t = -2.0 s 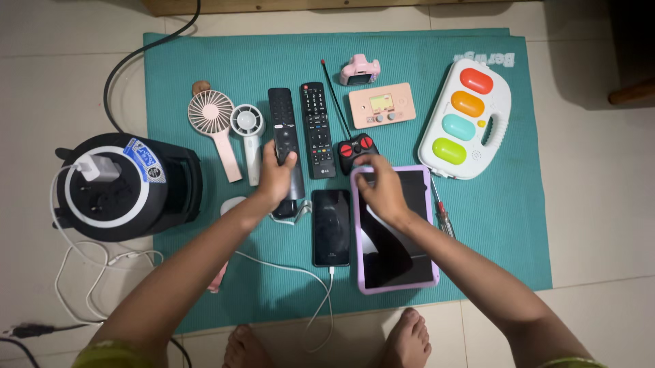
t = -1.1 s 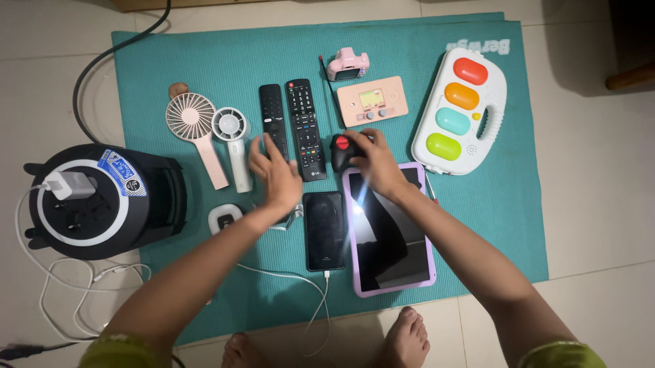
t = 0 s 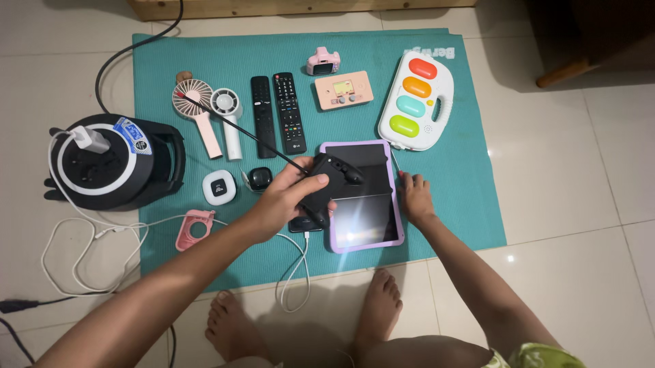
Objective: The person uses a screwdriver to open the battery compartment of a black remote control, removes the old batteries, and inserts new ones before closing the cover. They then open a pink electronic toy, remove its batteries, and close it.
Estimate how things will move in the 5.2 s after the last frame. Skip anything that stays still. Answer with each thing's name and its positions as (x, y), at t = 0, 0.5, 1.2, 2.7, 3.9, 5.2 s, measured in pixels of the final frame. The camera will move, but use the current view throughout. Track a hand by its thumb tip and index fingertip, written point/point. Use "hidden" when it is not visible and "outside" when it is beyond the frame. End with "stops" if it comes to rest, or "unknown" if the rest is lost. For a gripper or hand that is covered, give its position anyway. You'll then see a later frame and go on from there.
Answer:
black toy controller with antenna: (325, 186) (312, 188) (308, 189) (300, 178) (308, 193) (323, 204)
screwdriver with clear and red handle: (402, 176) (433, 165) (381, 200) (365, 173) (386, 171) (390, 172)
black battery cover: (322, 187) (310, 188) (305, 185) (297, 177) (305, 190) (319, 204)
left hand: (322, 177)/(326, 169) (314, 179)/(314, 171) (321, 188)/(315, 181) (311, 178)/(299, 172) (320, 191)/(312, 189) (316, 177)/(321, 195)
right hand: (400, 189)/(404, 174) (446, 173)/(437, 169) (400, 223)/(393, 193) (383, 182)/(380, 176) (408, 190)/(420, 164) (403, 174)/(436, 133)

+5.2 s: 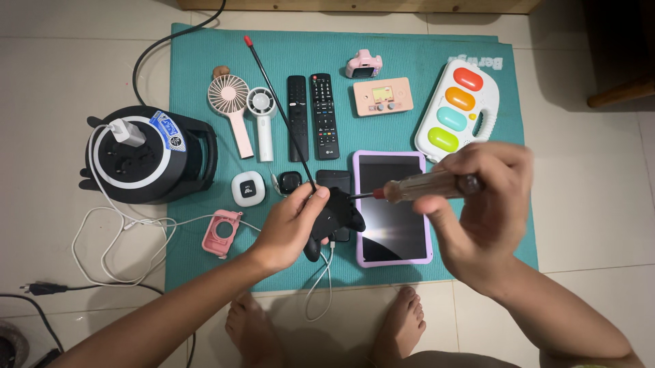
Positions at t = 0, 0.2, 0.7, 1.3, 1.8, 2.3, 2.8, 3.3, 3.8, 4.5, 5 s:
black toy controller with antenna: (332, 217) (330, 217) (331, 215) (332, 214) (327, 220) (313, 212) (308, 212) (306, 211) (306, 213) stops
screwdriver with clear and red handle: (404, 190) (403, 185) (403, 189) (397, 185) (390, 181) (370, 181) (365, 179) (360, 176) (361, 174) (364, 183) (364, 182)
black battery cover: (327, 217) (327, 217) (328, 215) (329, 215) (324, 221) (310, 212) (305, 214) (303, 212) (304, 213) stops
left hand: (325, 189)/(330, 207) (323, 190)/(328, 209) (321, 187)/(326, 208) (322, 192)/(326, 209) (320, 198)/(322, 215) (304, 192)/(307, 207) (298, 190)/(304, 204) (293, 190)/(301, 201) (296, 192)/(303, 205) stops
right hand: (418, 193)/(454, 152) (439, 191)/(459, 148) (439, 194)/(451, 155) (427, 191)/(440, 154) (411, 176)/(422, 141) (390, 188)/(404, 155) (377, 184)/(392, 146) (381, 175)/(389, 138) (389, 174)/(402, 128) (370, 186)/(388, 152) (379, 182)/(399, 146)

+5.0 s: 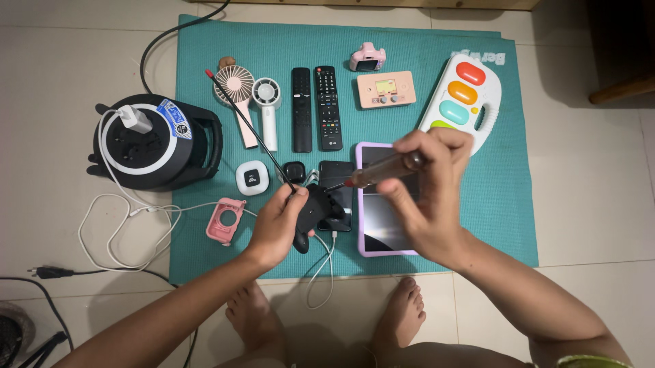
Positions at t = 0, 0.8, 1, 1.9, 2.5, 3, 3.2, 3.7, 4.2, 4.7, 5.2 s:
right hand: (383, 176)/(404, 139) (387, 182)/(397, 141) (379, 186)/(397, 146) (398, 174)/(403, 145) (382, 172)/(405, 136) (377, 190)/(389, 163) (370, 185)/(382, 157) (374, 174)/(384, 139) (375, 173)/(377, 144) (379, 175)/(411, 125) (381, 184)/(381, 152)

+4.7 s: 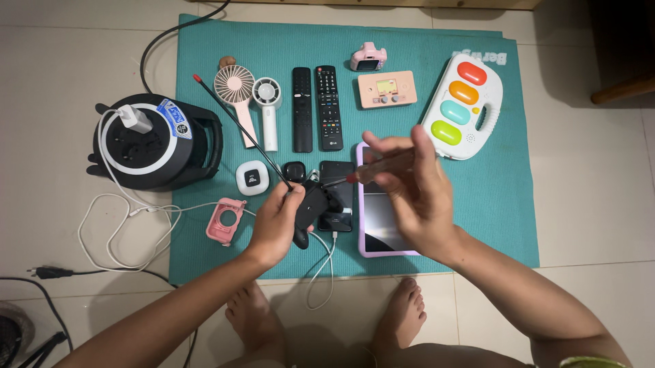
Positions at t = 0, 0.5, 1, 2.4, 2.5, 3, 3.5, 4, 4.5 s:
black toy controller with antenna: (310, 209) (304, 209) (306, 207) (319, 211) (319, 211) (308, 222) (301, 232) (313, 215) (315, 216)
screwdriver with clear and red handle: (368, 173) (359, 176) (367, 179) (363, 204) (364, 204) (398, 202) (400, 202) (361, 208) (363, 210)
black battery cover: (308, 209) (303, 209) (306, 209) (316, 209) (316, 209) (309, 223) (302, 230) (312, 216) (315, 217)
left hand: (299, 189)/(306, 197) (306, 191)/(307, 196) (310, 191)/(306, 196) (330, 216)/(315, 196) (331, 217)/(316, 196) (319, 211)/(306, 216) (315, 217)/(303, 224) (323, 200)/(303, 210) (324, 202)/(305, 204)
right hand: (380, 175)/(412, 124) (382, 183)/(381, 151) (392, 182)/(398, 158) (336, 197)/(339, 190) (336, 197)/(340, 189) (337, 226)/(339, 217) (346, 236)/(331, 220) (336, 205)/(344, 200) (338, 212)/(344, 202)

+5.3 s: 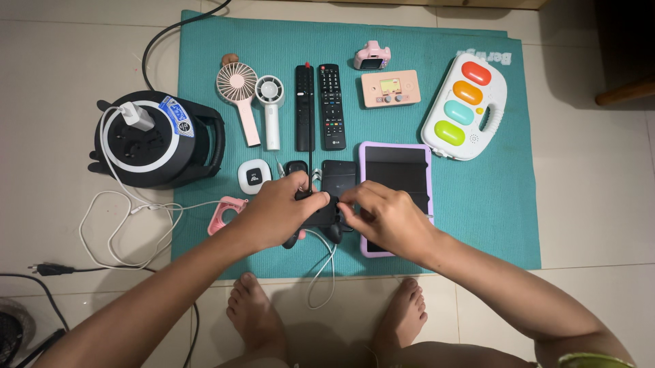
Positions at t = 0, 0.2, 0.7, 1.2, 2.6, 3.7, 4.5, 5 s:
black toy controller with antenna: (317, 215) (317, 217) (304, 238) (316, 218) (291, 195) (342, 201) stops
screwdriver with clear and red handle: (368, 213) (378, 215) (397, 210) (359, 210) hidden (412, 190) (419, 188) (405, 188)
black battery cover: (319, 215) (319, 217) (305, 236) (316, 218) (287, 194) (341, 199) (348, 198) (347, 199)
left hand: (328, 198)/(309, 206) (327, 201)/(310, 207) (320, 221)/(308, 232) (324, 202)/(308, 209) (283, 180)/(283, 177) (321, 191)/(334, 178) (326, 193)/(334, 175) (327, 194)/(331, 175)
right hand: (342, 212)/(349, 203) (346, 218)/(349, 209) (351, 238)/(338, 229) (338, 212)/(348, 208) (326, 182)/(315, 171) (372, 198)/(375, 183) (373, 193)/(379, 177) (365, 202)/(374, 183)

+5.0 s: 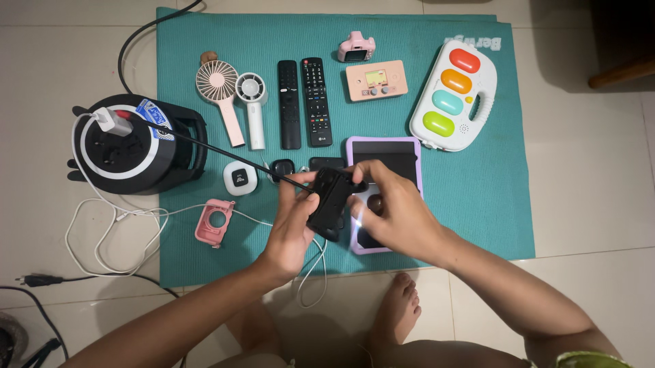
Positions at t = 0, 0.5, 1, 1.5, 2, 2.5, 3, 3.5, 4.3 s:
black toy controller with antenna: (332, 200) (331, 198) (326, 198) (330, 200) (331, 198) (331, 204) (326, 206) (328, 207) (328, 213)
screwdriver with clear and red handle: (377, 204) (387, 211) (479, 211) (455, 208) (457, 201) stops
black battery cover: (331, 202) (354, 196) (437, 175) (437, 181) stops
left hand: (312, 196)/(316, 175) (308, 191)/(315, 175) (309, 186)/(310, 181) (312, 188)/(315, 182) (308, 187)/(313, 181) (314, 197)/(317, 184) (317, 201)/(322, 188) (321, 183)/(327, 175) (322, 174)/(325, 182)
right hand: (350, 203)/(360, 183) (349, 210)/(367, 197) (445, 170)/(445, 168) (444, 166)/(456, 168) (410, 157)/(421, 141) (329, 228)/(330, 169) (326, 223)/(332, 185) (338, 218)/(324, 194) (348, 215)/(325, 200)

